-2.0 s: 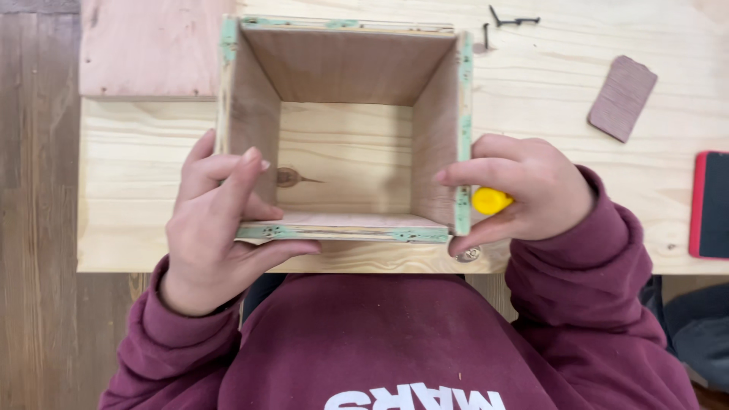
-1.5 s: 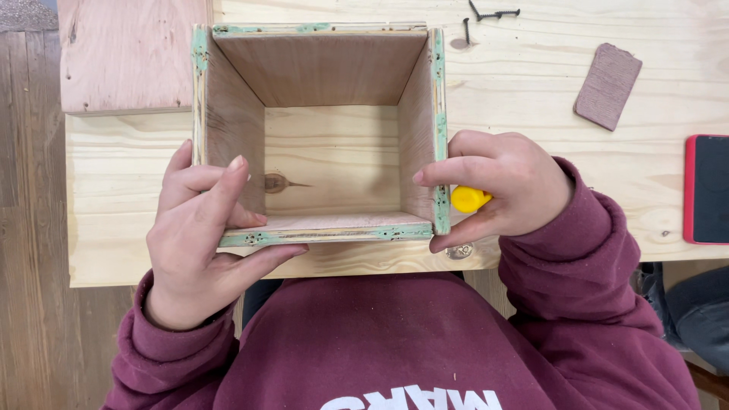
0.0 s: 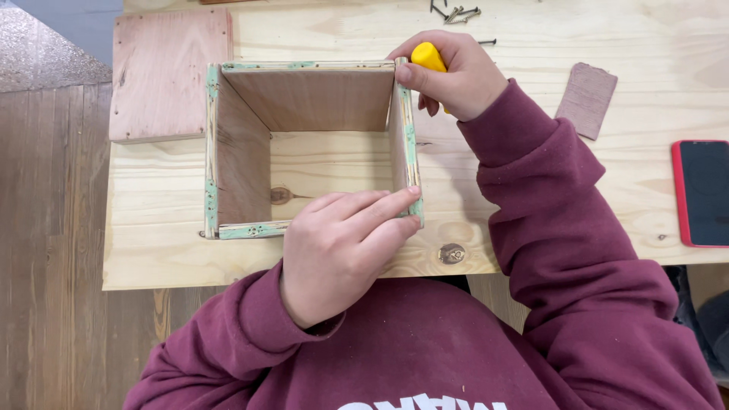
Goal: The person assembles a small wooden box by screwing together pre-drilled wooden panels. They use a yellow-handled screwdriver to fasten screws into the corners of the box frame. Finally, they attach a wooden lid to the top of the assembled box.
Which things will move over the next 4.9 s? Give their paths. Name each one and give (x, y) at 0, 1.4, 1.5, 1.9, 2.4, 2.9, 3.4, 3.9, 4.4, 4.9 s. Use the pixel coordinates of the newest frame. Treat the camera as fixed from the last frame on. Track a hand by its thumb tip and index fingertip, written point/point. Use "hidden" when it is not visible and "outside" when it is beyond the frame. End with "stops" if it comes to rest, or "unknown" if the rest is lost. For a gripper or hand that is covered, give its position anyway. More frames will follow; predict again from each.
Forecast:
yellow-handled screwdriver: (427, 58) (427, 58) (426, 58) (435, 49) (443, 41) (452, 52) (535, 186) (492, 246) (473, 236) (468, 247)
dark screw: (447, 58) (447, 58) (447, 58) (447, 58) (450, 47) (453, 36) (475, 182) (433, 222) (428, 216) (428, 223)
left hand: (398, 215)/(409, 225) (429, 224)/(420, 196) (428, 224)/(420, 196) (426, 225)/(420, 194) (424, 230)/(415, 202) (428, 238)/(419, 198) (416, 222)/(418, 196) (414, 219)/(418, 197) (408, 214)/(420, 199) (399, 212)/(418, 198)
right hand: (393, 69)/(390, 66) (395, 69)/(388, 62) (395, 69)/(388, 60) (487, 47)/(489, 38) (444, 58)/(445, 51) (440, 69)/(459, 64) (478, 188)/(480, 174) (441, 233)/(452, 232) (432, 221)/(437, 216) (441, 231)/(437, 231)

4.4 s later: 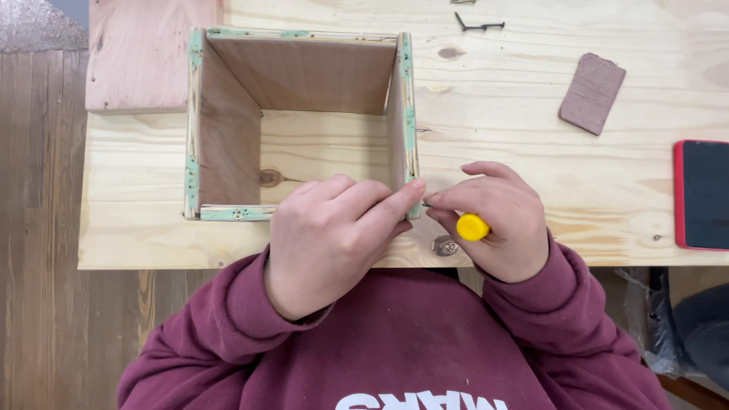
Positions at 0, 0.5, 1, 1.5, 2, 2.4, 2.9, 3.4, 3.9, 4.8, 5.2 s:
open plywood box frame: (302, 125) (299, 125) (299, 125) (308, 123) (314, 117) (311, 119) (299, 125) stops
yellow-handled screwdriver: (472, 227) (467, 238) (482, 212) (595, 222) (565, 214) (566, 202) (569, 206) (565, 210) (559, 205) (560, 223) (556, 209)
right hand: (430, 210)/(435, 204) (440, 220)/(435, 220) (434, 229)/(435, 200) (692, 239)/(625, 206) (656, 213)/(590, 193) (654, 194)/(634, 155) (634, 207)/(647, 177) (642, 231)/(644, 189) (609, 209)/(630, 182) (631, 226)/(614, 206) (612, 230)/(638, 192)

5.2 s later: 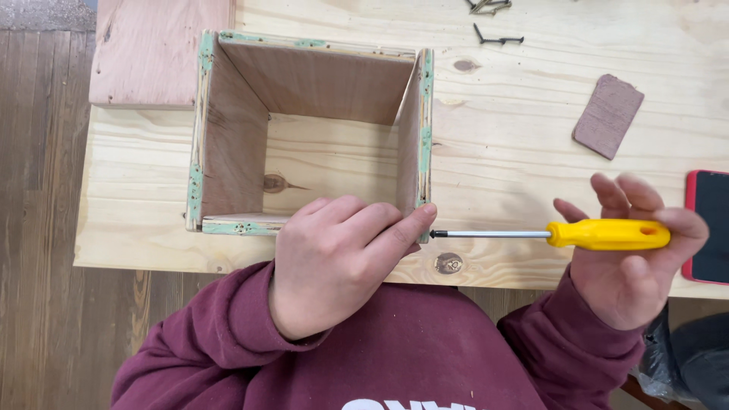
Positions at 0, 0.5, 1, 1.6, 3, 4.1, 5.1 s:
yellow-handled screwdriver: (572, 233) (567, 240) (572, 242) (555, 229) (542, 50) (473, 182) (428, 252)
dark screw: (478, 33) (478, 33) (478, 33) (478, 33) (478, 33) (452, 172) (404, 252)
left hand: (416, 217)/(429, 212) (413, 213)/(431, 208) (414, 215)/(429, 210) (415, 215)/(431, 210) (412, 223)/(433, 215) (429, 241)/(437, 214) (371, 265)/(379, 225)
right hand: (629, 260)/(660, 223) (635, 247)/(625, 226) (632, 264)/(641, 235) (607, 239)/(622, 204) (508, 54)/(524, 52) (464, 181)/(465, 170) (423, 253)/(421, 242)

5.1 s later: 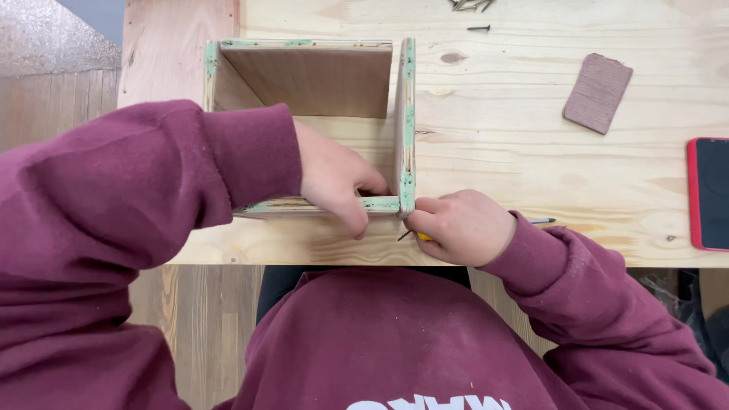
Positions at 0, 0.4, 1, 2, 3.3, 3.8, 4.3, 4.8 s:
open plywood box frame: (313, 123) (315, 128) (314, 136) (314, 128) (321, 124) (339, 120) (371, 128) (401, 127)
yellow-handled screwdriver: (428, 236) (426, 236) (468, 217) hidden hidden hidden hidden hidden
left hand: (365, 237)/(376, 208) (357, 253)/(377, 221) (351, 253)/(368, 221) (347, 260)/(364, 224) (360, 227)/(339, 212) (352, 207)/(337, 197) (366, 120)/(359, 115) (334, 149)/(333, 141)
right hand: (423, 236)/(421, 226) (417, 238)/(423, 226) (455, 211)/(453, 207) (386, 233)/(412, 206) (408, 226)/(410, 211) (400, 225)/(398, 202) (404, 227)/(413, 194) (409, 231)/(411, 200)

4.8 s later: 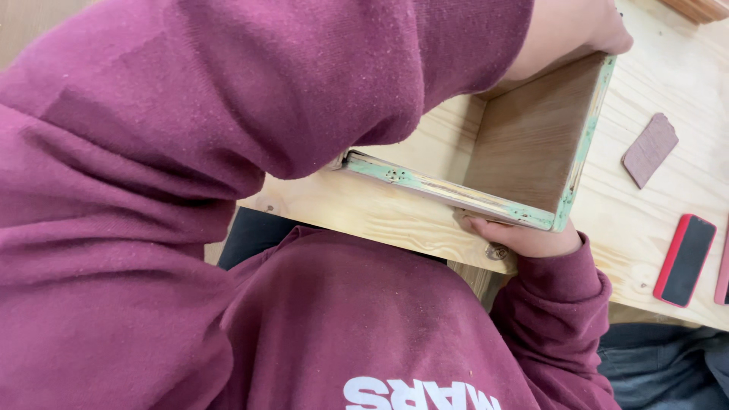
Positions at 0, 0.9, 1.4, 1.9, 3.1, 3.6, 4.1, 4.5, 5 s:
open plywood box frame: (484, 120) (469, 121) (460, 114) (440, 96) (514, 118) (516, 122) (495, 117) stops
yellow-handled screwdriver: hidden hidden hidden hidden (592, 59) (661, 97) (642, 100) (679, 95) (680, 108)
dark screw: (611, 47) (611, 47) (611, 47) (611, 47) (589, 54) (623, 81) (607, 76) (615, 75) (615, 75)
left hand: (394, 112)/(390, 99) (390, 103)/(392, 81) unknown
right hand: (456, 231)/(457, 196) (471, 233)/(481, 190) (453, 233)/(476, 179) (468, 223)/(466, 205) (598, 58)/(603, 57) (634, 81)/(640, 73) (609, 79)/(621, 81) (639, 70)/(664, 50) (711, 84)/(716, 83)

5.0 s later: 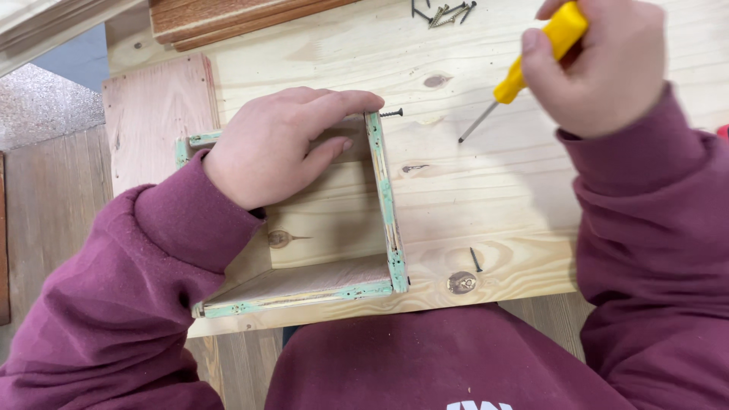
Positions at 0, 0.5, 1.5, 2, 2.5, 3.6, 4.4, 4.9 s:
yellow-handled screwdriver: (524, 68) (547, 77) (535, 75) (527, 73) (527, 70) (532, 81) (539, 78) (547, 66)
dark screw: (391, 113) (391, 113) (391, 113) (391, 109) (391, 110) (391, 110) (396, 109) (405, 109)
left hand: (338, 142)/(374, 103) (327, 138)/(376, 102) (333, 139)/(377, 100) (332, 140)/(376, 101) (333, 140)/(377, 101) (339, 141)/(378, 99) (341, 143)/(373, 65) (350, 144)/(380, 102)
right hand: (531, 35)/(540, 28) (620, 40)/(608, 52) (616, 29)/(592, 51) (606, 27)/(584, 26) (592, 37)/(584, 23) (614, 43)/(577, 43) (596, 44)/(596, 39) (593, 67)/(600, 33)

